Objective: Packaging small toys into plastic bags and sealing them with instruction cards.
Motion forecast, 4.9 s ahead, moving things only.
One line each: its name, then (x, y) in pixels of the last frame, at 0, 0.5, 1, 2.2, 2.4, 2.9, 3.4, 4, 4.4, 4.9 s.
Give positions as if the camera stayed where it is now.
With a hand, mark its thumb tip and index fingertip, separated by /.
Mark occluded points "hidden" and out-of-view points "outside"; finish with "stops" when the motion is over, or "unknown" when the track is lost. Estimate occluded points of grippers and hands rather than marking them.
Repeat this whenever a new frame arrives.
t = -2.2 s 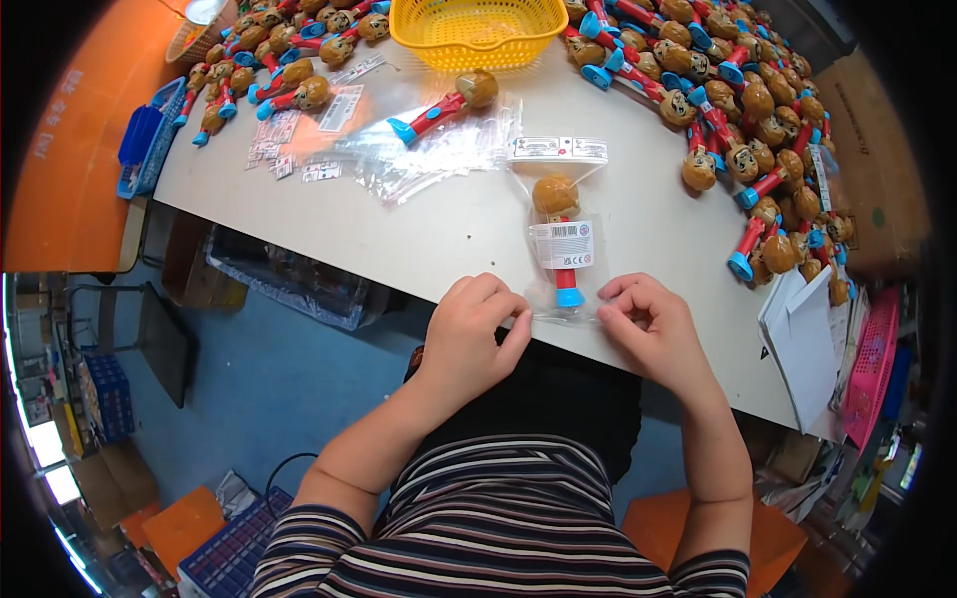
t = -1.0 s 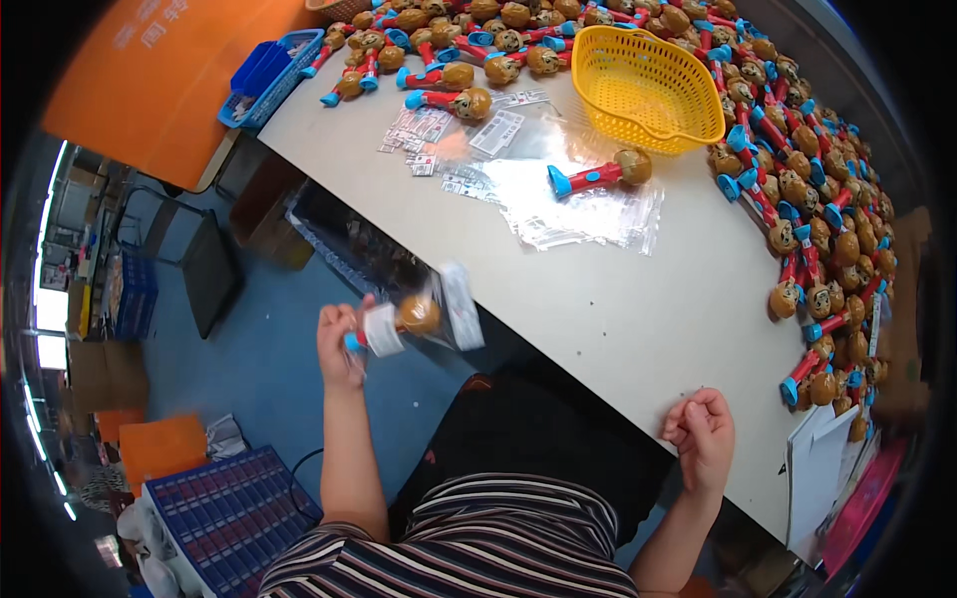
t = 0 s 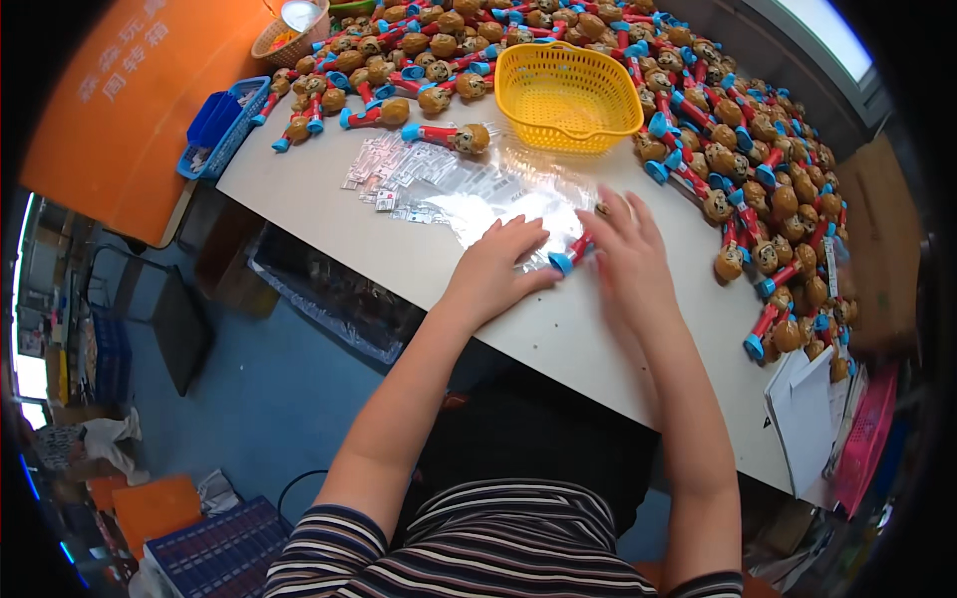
red and blue toy with brown head: (583, 244) (683, 241) (683, 241) (645, 282) (647, 258) (628, 328) (618, 343) (630, 337) (627, 329) (625, 326)
clear plastic bag with label: (508, 217) (540, 246) (539, 274) (557, 262) (546, 258) (546, 263) (551, 247) (612, 229) (572, 240) (590, 257)
left hand: (550, 278)/(542, 238) (563, 291)/(565, 275) (598, 318)/(589, 291) (572, 307)/(573, 303) (560, 304)/(561, 299) (572, 305)/(573, 295) (571, 292)/(566, 290) (613, 309)/(615, 302) (618, 303)/(621, 294) (620, 321)/(618, 314)
right hand: (611, 257)/(597, 219) (622, 265)/(618, 274) (596, 295)/(604, 315) (660, 276)/(678, 261) (654, 282)/(664, 260) (657, 347)/(641, 350) (631, 374)/(635, 359) (632, 351)/(633, 337) (645, 337)/(635, 331) (617, 358)/(633, 330)

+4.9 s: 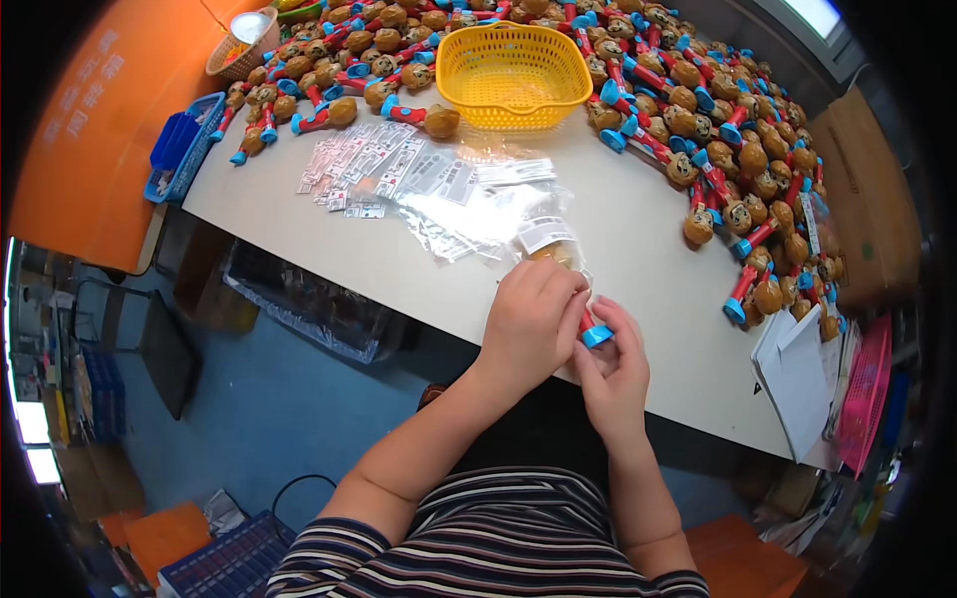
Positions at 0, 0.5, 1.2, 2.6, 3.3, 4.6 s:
red and blue toy with brown head: (577, 299) (590, 275) (607, 272) (606, 285) (591, 269) (547, 254)
clear plastic bag with label: (541, 232) (586, 237) (595, 238) (598, 269) (582, 254) (547, 240)
left hand: (581, 295)/(578, 288) (597, 320)/(595, 311) (614, 318)/(615, 307) (610, 232)/(595, 219) (585, 226)/(563, 206) (597, 308)/(591, 297)
right hand: (584, 334)/(599, 302) (609, 334)/(620, 328) (617, 327)/(630, 310) (606, 349)/(644, 314) (595, 333)/(623, 294) (589, 365)/(591, 353)

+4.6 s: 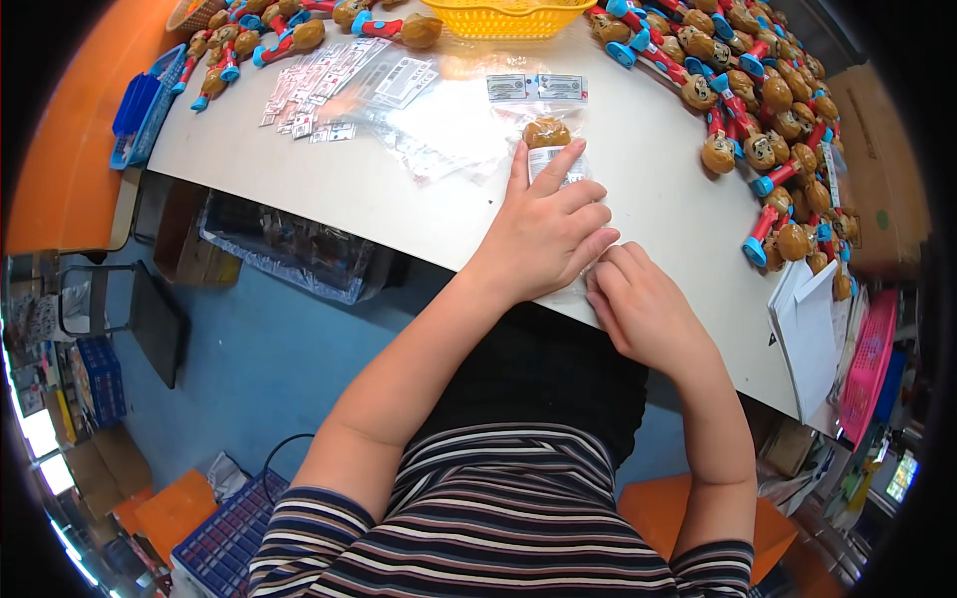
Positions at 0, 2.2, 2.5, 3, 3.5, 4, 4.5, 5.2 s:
red and blue toy with brown head: (552, 164) (587, 197) (593, 199) (589, 196) (596, 216) (615, 231) (619, 234) (480, 342)
clear plastic bag with label: (549, 154) (585, 186) (590, 187) (589, 184) (593, 199) (613, 216) (615, 220) (476, 322)
left hand: (608, 234)/(600, 221) (546, 279)/(544, 274) (549, 271)/(539, 269) (575, 260)/(551, 247) (595, 265)/(562, 220) (596, 278)/(563, 231) (587, 292)/(560, 228) (478, 383)/(466, 295)
right hand: (598, 300)/(600, 286) (628, 271)/(628, 268) (630, 266)/(632, 269) (627, 267)/(625, 255) (659, 253)/(649, 270) (640, 302)/(635, 305) (659, 294)/(655, 270) (551, 413)/(545, 391)

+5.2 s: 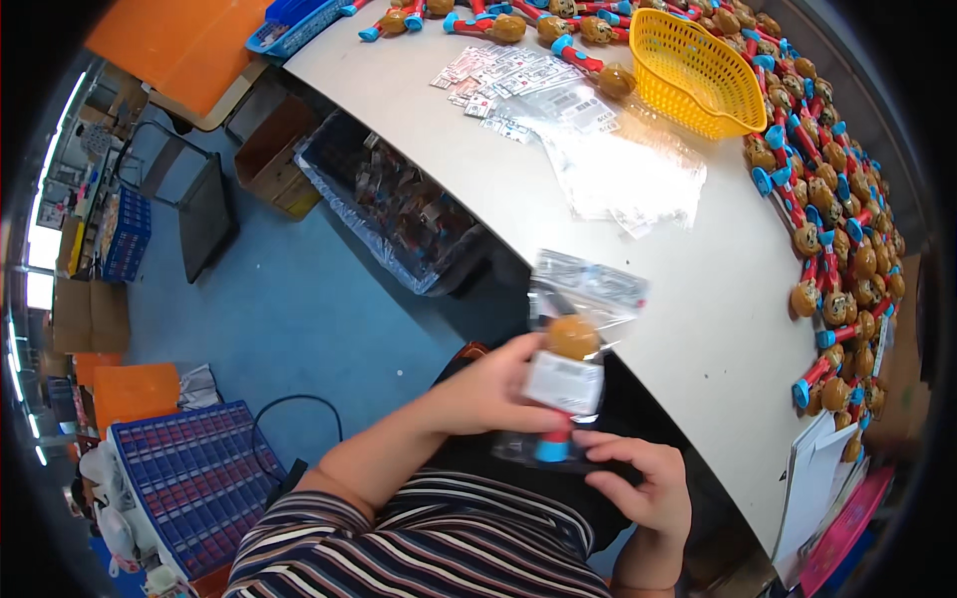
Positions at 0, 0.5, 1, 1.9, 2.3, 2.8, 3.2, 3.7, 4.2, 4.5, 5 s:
red and blue toy with brown head: (808, 280) (808, 280) (808, 280) (808, 280) (808, 280) (808, 280) (798, 276) (758, 316) (718, 329) (715, 334) (714, 314)
clear plastic bag with label: hidden hidden (650, 205) (660, 210) (661, 220) (678, 213) (667, 212) (666, 209) (675, 213) (689, 216) (711, 229)
left hand: (552, 422)/(564, 337) (376, 149)/(360, 138) (645, 180)/(637, 178) (669, 211)/(660, 177) (684, 294)/(688, 229) (660, 258)/(667, 244) (660, 275)/(661, 270) (655, 274)/(659, 268) (679, 275)/(685, 269) (695, 297)/(698, 288) (696, 315)/(704, 305)
right hand: (596, 475)/(601, 452) (682, 385)/(677, 372) (715, 344)/(695, 338) (693, 244)/(683, 252) (692, 238)/(684, 271) (695, 253)/(695, 262) (772, 292)/(796, 278) (782, 313)/(782, 286) (725, 365)/(717, 351) (721, 359)/(715, 346) (720, 346)/(717, 336)

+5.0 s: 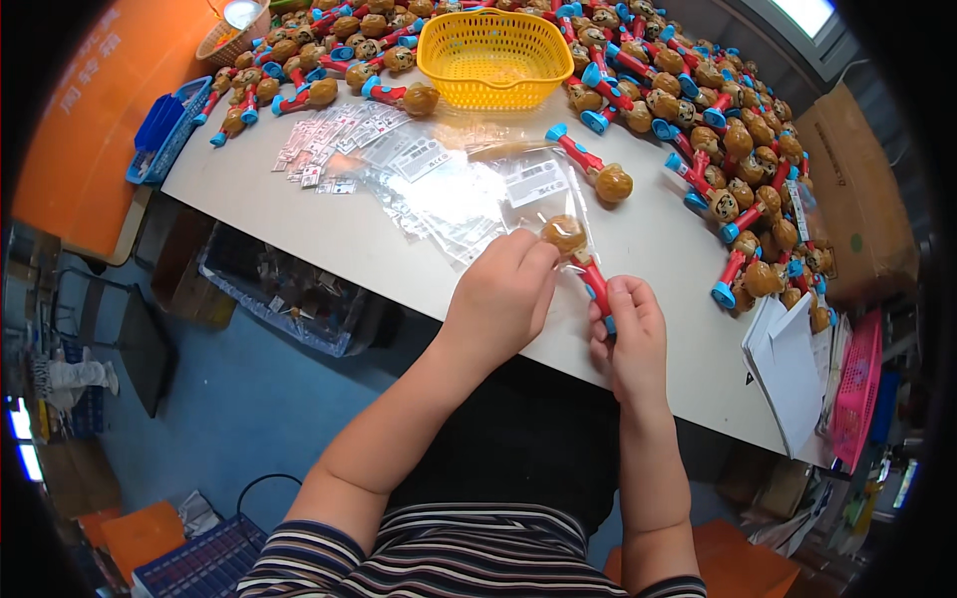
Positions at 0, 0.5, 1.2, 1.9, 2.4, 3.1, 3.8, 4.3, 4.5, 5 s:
red and blue toy with brown head: (583, 265) (551, 293) (543, 265) (506, 251) (501, 249) (513, 271) (521, 274) (514, 269) stops
clear plastic bag with label: (534, 191) (508, 213) (518, 217) (494, 234) (494, 239) (512, 266) (523, 261) (517, 253) (526, 253) (514, 254)
left hand: (555, 275)/(556, 262) (552, 282)/(553, 273) (554, 302)/(554, 293) (553, 310)/(555, 298) (540, 342)/(538, 327) (518, 251)/(513, 229) (460, 240)/(514, 204) (495, 220)/(505, 197) (511, 241)/(533, 213) (464, 195)/(498, 193)
right hand: (601, 291)/(597, 283) (570, 353)/(585, 326) (561, 326)/(579, 307) (566, 297)/(576, 282) (536, 303)/(549, 295) (546, 339)/(558, 326) (538, 345)/(565, 319) (528, 337)/(552, 319) (534, 334)/(557, 314) (524, 336)/(545, 321)

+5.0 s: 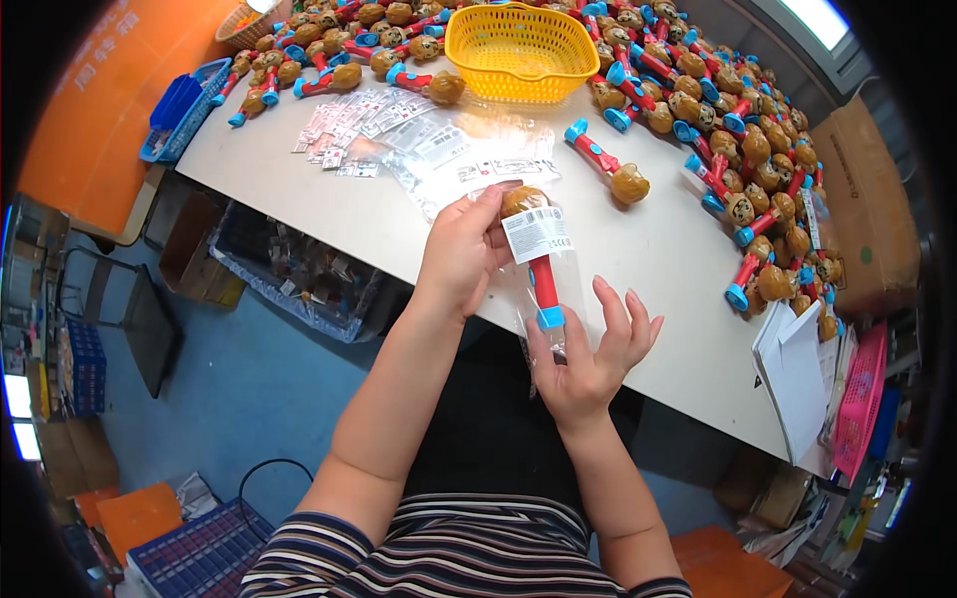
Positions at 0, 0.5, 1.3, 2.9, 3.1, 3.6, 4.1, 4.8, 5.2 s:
red and blue toy with brown head: (538, 257) (552, 249) (539, 222) (527, 217) stops
clear plastic bag with label: (535, 244) (548, 241) (537, 226) (522, 228) (521, 230) (526, 225) (534, 217) stops
left hand: (489, 183)/(521, 183) (510, 190)/(550, 191) (497, 192)/(511, 201) (565, 326)/(561, 323) (558, 331)/(547, 322) (576, 320)/(573, 316) (414, 297)/(418, 306) (494, 56)/(493, 56) (471, 194)/(472, 162)
right hand: (541, 326)/(563, 312) (552, 320)/(576, 306) (545, 286)/(571, 274) (589, 293)/(579, 308) (586, 295)/(575, 310) (586, 296)/(574, 310) (586, 291)/(576, 307) (592, 302)/(580, 315) (615, 294)/(615, 265)

